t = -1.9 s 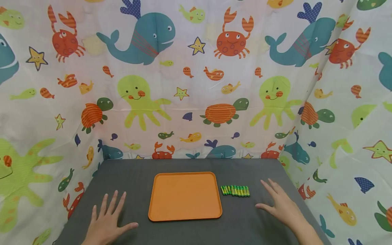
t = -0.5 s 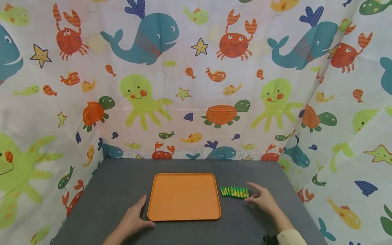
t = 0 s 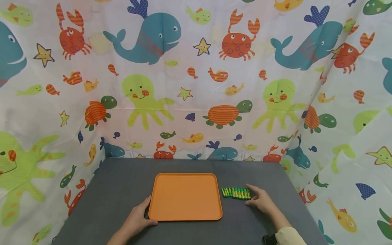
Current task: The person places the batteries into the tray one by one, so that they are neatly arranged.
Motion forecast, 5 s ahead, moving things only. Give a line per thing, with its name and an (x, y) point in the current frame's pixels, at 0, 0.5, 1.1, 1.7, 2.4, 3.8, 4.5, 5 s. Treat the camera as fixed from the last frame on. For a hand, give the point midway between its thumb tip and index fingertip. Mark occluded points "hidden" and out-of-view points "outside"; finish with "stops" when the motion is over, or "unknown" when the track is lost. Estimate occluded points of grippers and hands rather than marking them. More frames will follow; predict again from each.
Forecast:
green and yellow battery: (249, 194) (250, 194) (251, 193) (243, 188) (227, 180) (197, 178) (187, 178) (179, 182)
right hand: (246, 192) (250, 193) (251, 191) (243, 187) (228, 179) (198, 179) (188, 179) (181, 182)

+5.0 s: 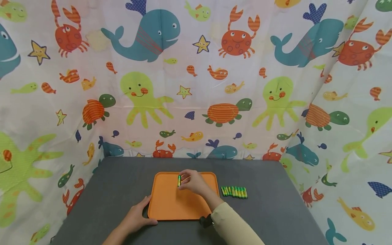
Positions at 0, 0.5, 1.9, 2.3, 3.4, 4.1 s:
green and yellow battery: (179, 181) (172, 187) (167, 194) (178, 193) stops
right hand: (180, 181) (174, 187) (170, 186) (177, 181) (201, 176) (220, 178)

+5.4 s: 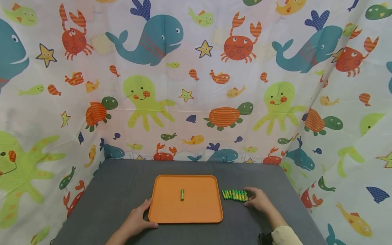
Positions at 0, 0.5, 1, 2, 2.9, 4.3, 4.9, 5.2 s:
green and yellow battery: (246, 196) (247, 196) (246, 193) (229, 180) (204, 182) (186, 194) stops
right hand: (245, 195) (247, 197) (247, 192) (229, 180) (205, 182) (187, 194) (189, 191) (195, 185)

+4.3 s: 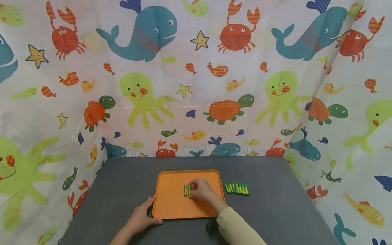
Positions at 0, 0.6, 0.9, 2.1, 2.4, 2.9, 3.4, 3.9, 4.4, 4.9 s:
green and yellow battery: (246, 189) (246, 189) (246, 189) (246, 189) (246, 189) (246, 189) (246, 191) (249, 190) (241, 185) (229, 181)
right hand: (190, 190) (192, 186) (197, 181) (222, 178) (231, 179) (244, 186) (245, 191) (249, 188) (242, 185) (229, 180)

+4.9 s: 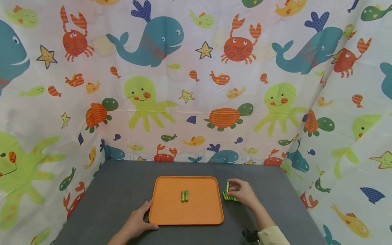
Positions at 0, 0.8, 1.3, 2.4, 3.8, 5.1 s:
green and yellow battery: (228, 186) (207, 185) (196, 188) (190, 196) stops
right hand: (228, 186) (208, 185) (197, 188) (190, 194) (217, 186) (241, 197)

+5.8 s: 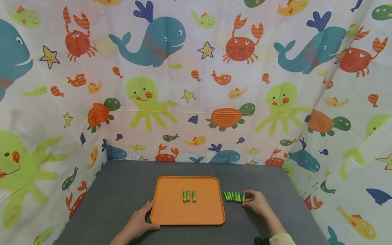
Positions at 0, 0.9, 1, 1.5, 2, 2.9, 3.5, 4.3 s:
green and yellow battery: (244, 197) (232, 189) (229, 189) (218, 190) (208, 192) (195, 194) (193, 194) (197, 195)
right hand: (244, 197) (232, 189) (229, 190) (218, 191) (208, 192) (195, 194) (195, 193) (203, 191)

